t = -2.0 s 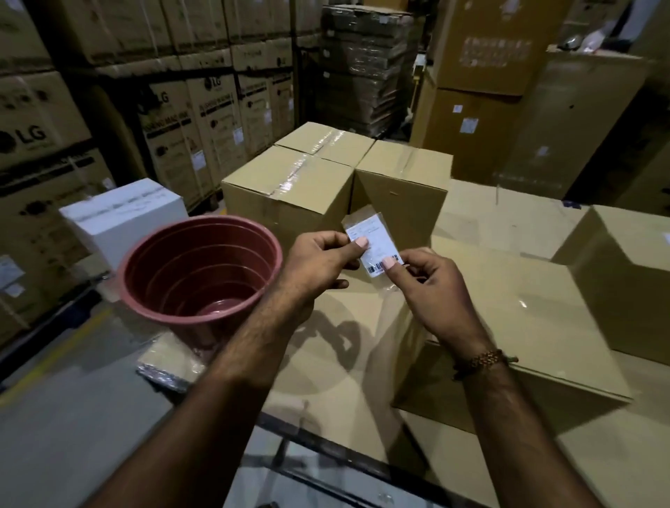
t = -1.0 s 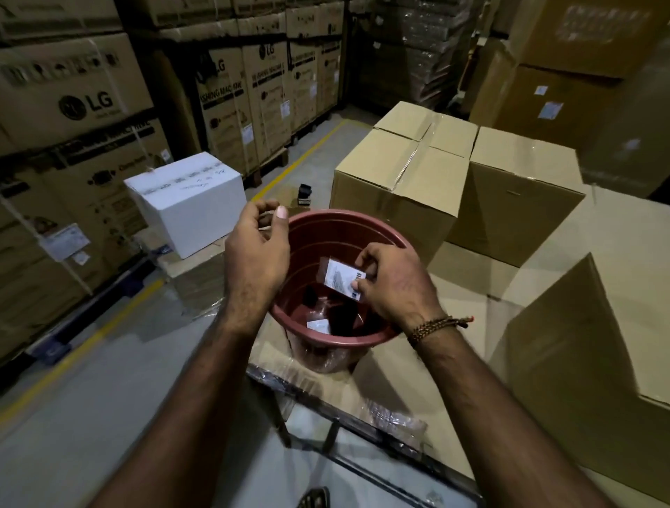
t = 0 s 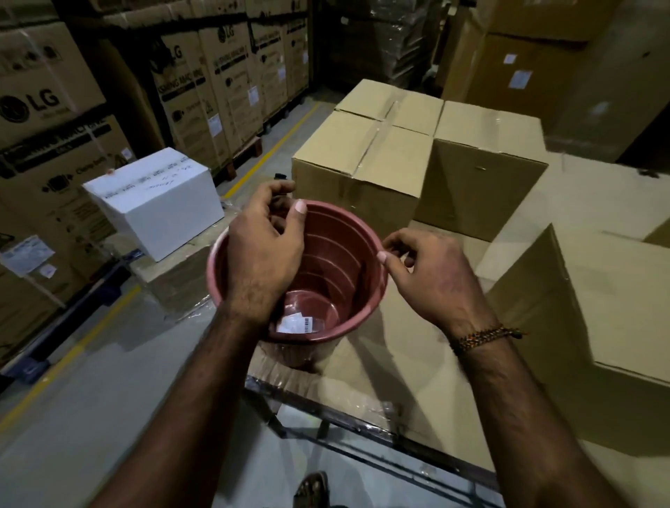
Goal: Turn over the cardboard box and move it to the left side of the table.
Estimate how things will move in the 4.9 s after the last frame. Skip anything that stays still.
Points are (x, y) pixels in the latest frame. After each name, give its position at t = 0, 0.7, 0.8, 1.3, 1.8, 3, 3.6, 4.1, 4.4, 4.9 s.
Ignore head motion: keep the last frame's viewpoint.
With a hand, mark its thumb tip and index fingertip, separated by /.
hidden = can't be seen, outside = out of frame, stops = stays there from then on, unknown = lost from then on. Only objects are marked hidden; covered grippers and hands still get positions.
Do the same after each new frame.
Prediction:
small brown cardboard box: (591, 330) (591, 330) (561, 327) (560, 308) (555, 314) (548, 340) (491, 284) (478, 259) (460, 242) (454, 230)
left hand: (295, 197)/(288, 179) (592, 297)/(554, 260) (615, 313)/(563, 281) outside/(628, 281) outside (622, 249)/(617, 271) (506, 269)/(498, 239) (491, 231)/(470, 202) (433, 206)/(431, 175) (422, 209)/(416, 192)
right hand: (382, 250)/(383, 246) outside outside outside outside outside (643, 318)/(650, 286) (585, 273)/(615, 244) (556, 247)/(587, 223) (538, 228)/(567, 208)

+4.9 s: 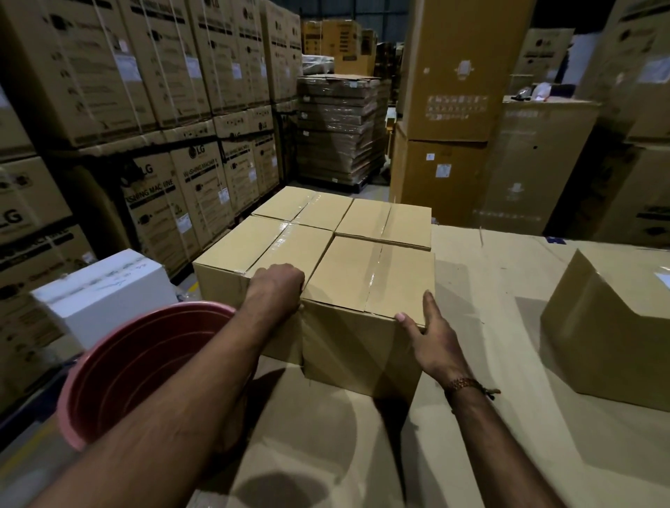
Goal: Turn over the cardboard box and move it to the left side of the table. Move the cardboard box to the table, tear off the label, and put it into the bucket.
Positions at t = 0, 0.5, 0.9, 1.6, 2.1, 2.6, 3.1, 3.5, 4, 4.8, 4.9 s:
small brown cardboard box: (366, 312) (367, 308) (353, 304) stops
small brown cardboard box: (618, 325) (618, 325) (618, 325) (618, 325) (618, 325) (641, 331) (634, 356) (602, 394) (588, 448) (612, 455) (612, 455)
white barcode label with tape: (664, 279) (664, 279) (664, 279) (664, 279) (664, 279) outside outside (648, 341) (642, 412) (662, 418) (662, 418)
left hand: (300, 302)/(297, 286) (298, 290)/(298, 281) (321, 283)/(328, 260) (528, 337)/(522, 313) (639, 327)/(611, 310) (663, 304)/(631, 300) (650, 322)/(634, 328) (607, 375)/(573, 364) (581, 458)/(531, 412) (664, 431)/(605, 364) (665, 433)/(610, 366)
right hand: (401, 312)/(430, 289) (401, 306)/(431, 285) (428, 304)/(458, 288) (627, 378)/(633, 364) outside outside outside outside outside (649, 383)/(637, 372) (648, 383)/(635, 375)

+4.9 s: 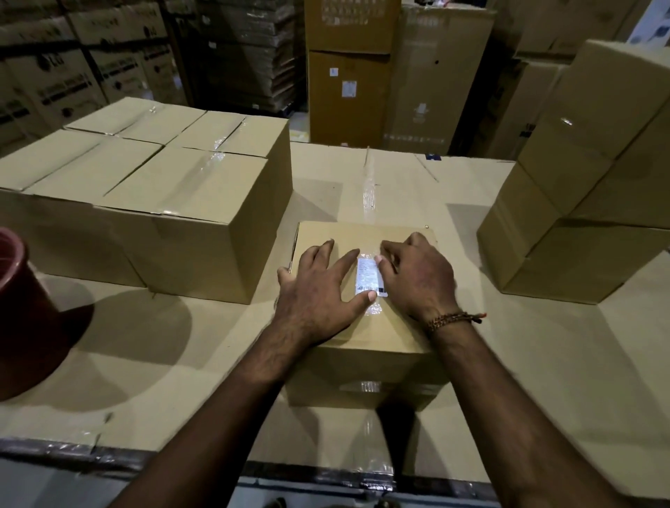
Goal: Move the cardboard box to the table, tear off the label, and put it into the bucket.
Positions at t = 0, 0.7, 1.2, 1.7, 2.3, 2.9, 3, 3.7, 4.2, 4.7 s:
left hand: (373, 288)/(356, 243) (373, 287)/(365, 248) (373, 287)/(364, 247) (377, 286)/(336, 229) (376, 285)/(334, 233) (374, 293)/(332, 230) (372, 298)/(332, 232) (368, 323)/(335, 236) stops
right hand: (383, 253)/(385, 250) (387, 246)/(385, 249) (391, 243)/(388, 247) (392, 240)/(390, 245) (373, 278)/(388, 226) (372, 293)/(369, 278) (368, 297)/(368, 283) (367, 297)/(366, 284) (368, 293)/(366, 281) (367, 296)/(364, 278)

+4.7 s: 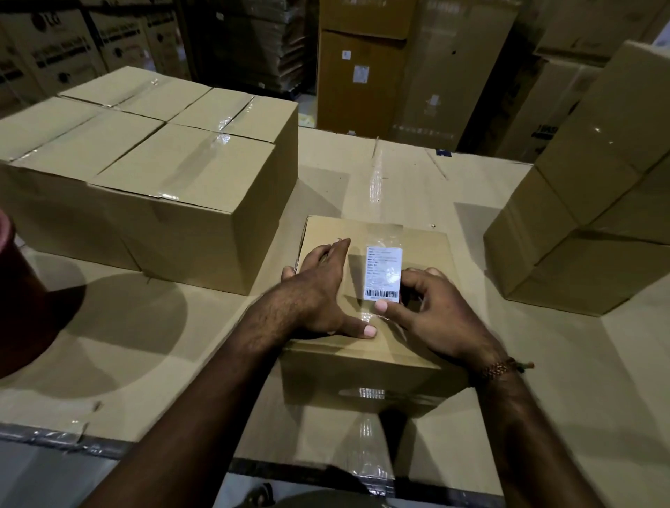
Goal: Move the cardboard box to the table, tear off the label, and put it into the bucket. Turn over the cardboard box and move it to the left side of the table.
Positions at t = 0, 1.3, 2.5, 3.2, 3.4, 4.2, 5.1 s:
small brown cardboard box: (373, 317) (373, 317) (373, 317) (373, 317) (373, 317) (373, 317) (415, 309)
white barcode label with tape: (382, 273) (386, 271) outside outside outside hidden hidden
left hand: (374, 329)/(347, 236) (373, 327)/(352, 276) outside outside outside outside (243, 307)/(237, 274)
right hand: (377, 303)/(373, 282) (386, 298)/(380, 285) outside outside outside outside (326, 334)/(360, 294)

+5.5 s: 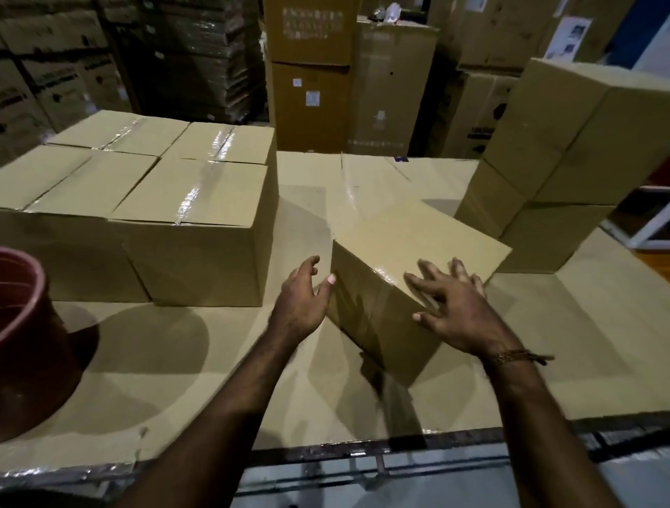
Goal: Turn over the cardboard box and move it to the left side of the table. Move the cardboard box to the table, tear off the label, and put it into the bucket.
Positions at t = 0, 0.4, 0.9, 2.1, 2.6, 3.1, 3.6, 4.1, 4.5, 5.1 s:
small brown cardboard box: (414, 288) (409, 284) (395, 258) (368, 232) (332, 194) (322, 182) (315, 180) stops
left hand: (331, 275)/(317, 255) (345, 267)/(345, 260) (350, 246)/(330, 211) (335, 202)/(323, 201) (270, 156)/(271, 149) (254, 174)/(259, 162) (254, 171)/(259, 166) (255, 172)/(261, 165) (256, 163)/(261, 146) (368, 126)/(376, 108)
right hand: (413, 315)/(410, 265) (422, 310)/(466, 286) (434, 244)/(468, 229) (376, 247)/(399, 197) (335, 200)/(358, 163) (320, 181)/(341, 149) (319, 179)/(335, 147) (322, 182)/(335, 146) (323, 183)/(340, 136) (408, 156)/(421, 130)

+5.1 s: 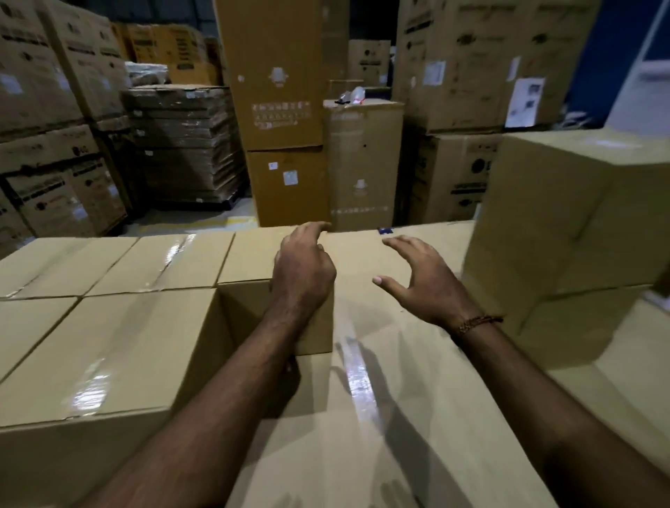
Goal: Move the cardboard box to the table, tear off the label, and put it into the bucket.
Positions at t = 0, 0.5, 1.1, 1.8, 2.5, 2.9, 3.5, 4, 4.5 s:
small brown cardboard box: (571, 215) (571, 215) (580, 211) (550, 227) (432, 395) (405, 443) (409, 449) stops
white barcode label with tape: (609, 144) (609, 144) (615, 141) (574, 155) (419, 345) (396, 405) stops
left hand: (323, 243)/(332, 220) (525, 190)/(517, 169) (658, 130)/(558, 156) (541, 181)/(512, 181) (370, 437)/(354, 394) (326, 473)/(313, 455) (403, 402)/(357, 354) (400, 406)/(362, 358) (402, 405)/(346, 354)
right hand: (380, 274)/(392, 237) (604, 199)/(610, 162) outside outside (523, 373)/(539, 346) (505, 436)/(522, 432) (393, 361)/(391, 352) (387, 351)/(386, 350) (391, 347)/(389, 350)

